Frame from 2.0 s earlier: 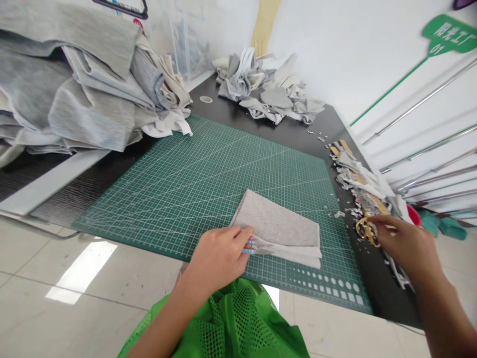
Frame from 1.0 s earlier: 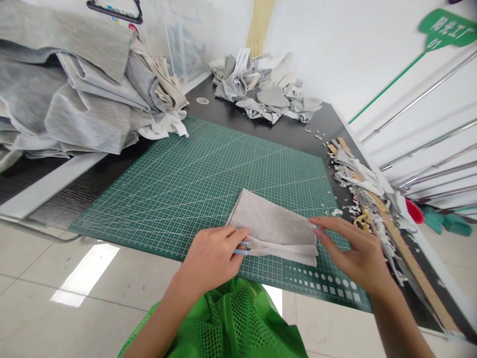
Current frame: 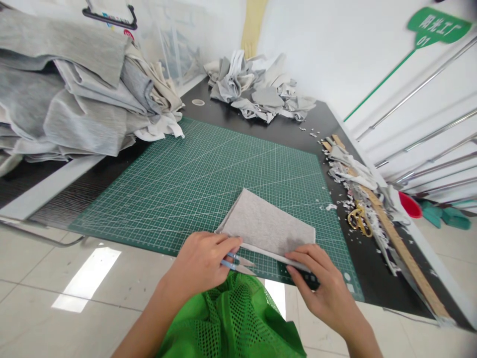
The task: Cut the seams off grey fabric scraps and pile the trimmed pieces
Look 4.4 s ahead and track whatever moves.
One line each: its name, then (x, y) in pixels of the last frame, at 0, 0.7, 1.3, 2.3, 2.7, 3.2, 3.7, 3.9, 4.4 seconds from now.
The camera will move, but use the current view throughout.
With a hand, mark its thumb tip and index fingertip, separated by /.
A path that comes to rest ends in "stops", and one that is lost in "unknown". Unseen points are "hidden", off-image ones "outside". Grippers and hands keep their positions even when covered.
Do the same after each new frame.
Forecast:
blue-handled thread snips: (237, 264) (235, 265) (236, 265) (239, 255) (234, 259) (201, 248) (141, 180) (142, 183) (163, 184)
folded light grey fabric piece: (267, 227) (268, 229) (268, 230) (266, 216) (267, 219) (271, 177) (185, 53) (132, 3) outside
left hand: (227, 254)/(243, 244) (227, 253)/(241, 244) (228, 252)/(241, 245) (220, 252)/(242, 231) (226, 250)/(241, 227) (198, 237)/(210, 215) (142, 175)/(156, 167) (144, 183)/(155, 170) (159, 191)/(167, 172)
right hand: (292, 268)/(286, 257) (295, 276)/(293, 271) (289, 273)/(289, 273) (307, 246)/(306, 242) (270, 214)/(267, 194) (277, 174)/(277, 170) (166, 23)/(168, 18) outside outside

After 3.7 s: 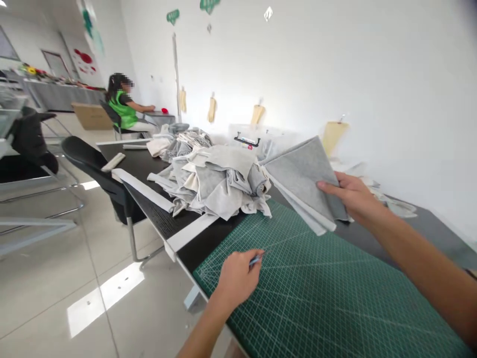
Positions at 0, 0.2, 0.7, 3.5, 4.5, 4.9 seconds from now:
blue-handled thread snips: (256, 260) (254, 261) (261, 265) hidden (263, 279) (268, 285)
folded light grey fabric piece: (307, 183) (280, 157) (235, 127) (231, 157) stops
light grey fabric piece with angled corner: hidden hidden hidden (399, 184) (342, 315) (344, 313)
left hand: (260, 257)/(266, 251) (257, 263)/(265, 254) (258, 271)/(265, 254) unknown
right hand: (317, 184)/(313, 176) (291, 158)/(288, 152) (240, 127)/(244, 126) (420, 185)/(420, 184) (466, 353)/(430, 315) outside/(375, 337)

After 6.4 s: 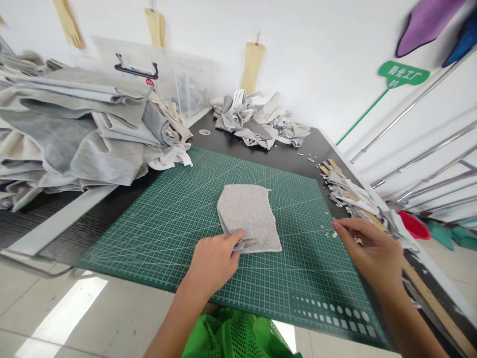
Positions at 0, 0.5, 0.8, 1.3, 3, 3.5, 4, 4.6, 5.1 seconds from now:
right hand: (339, 226)/(339, 224) (376, 242)/(370, 238) (331, 229)/(329, 224) (265, 244)/(262, 241) unknown

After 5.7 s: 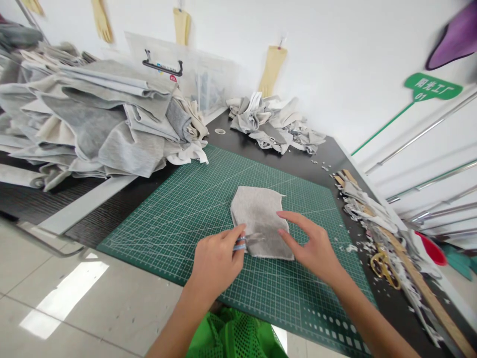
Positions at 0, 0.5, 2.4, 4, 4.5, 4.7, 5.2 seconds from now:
blue-handled thread snips: (245, 242) (194, 230) hidden (283, 236) (267, 233) (261, 232) (246, 230)
light grey fabric piece with angled corner: (262, 221) (259, 230) hidden (97, 78) stops
left hand: (237, 243)/(245, 228) (193, 231)/(198, 217) unknown
right hand: (283, 230)/(277, 215) (247, 201)/(225, 200) unknown

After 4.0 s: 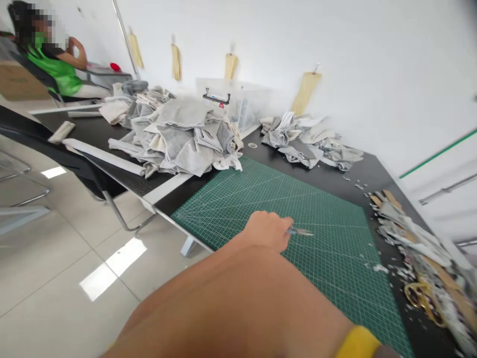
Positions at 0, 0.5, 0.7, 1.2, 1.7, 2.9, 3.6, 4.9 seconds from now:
blue-handled thread snips: (298, 231) (285, 227) (280, 226) (268, 223) (214, 183) (241, 190) (246, 194) (240, 196)
dark grey fabric piece with white edges: (302, 150) (302, 150) (302, 150) (302, 150) (302, 150) (300, 147) (297, 146) (281, 222)

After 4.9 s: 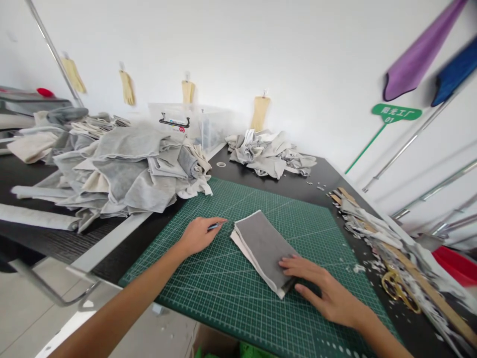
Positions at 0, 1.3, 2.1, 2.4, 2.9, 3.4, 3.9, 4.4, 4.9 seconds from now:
blue-handled thread snips: (215, 226) (246, 228) (237, 225) (239, 229) (267, 249) (299, 274) (292, 272) (291, 270) (289, 267)
dark grey fabric piece with white edges: (264, 251) (287, 248) (285, 244) (285, 246) (289, 246) (293, 245) (290, 244) stops
left hand: (221, 225)/(227, 221) (252, 231)/(255, 228) (244, 230)/(247, 225) (247, 234)/(250, 227) (269, 253)/(274, 249) (300, 282)/(303, 271) (292, 277)/(294, 270) (292, 277)/(295, 264) (287, 270)/(291, 261)
right hand: (297, 289)/(283, 274) (274, 273)/(269, 235) (289, 238)/(283, 229) stops

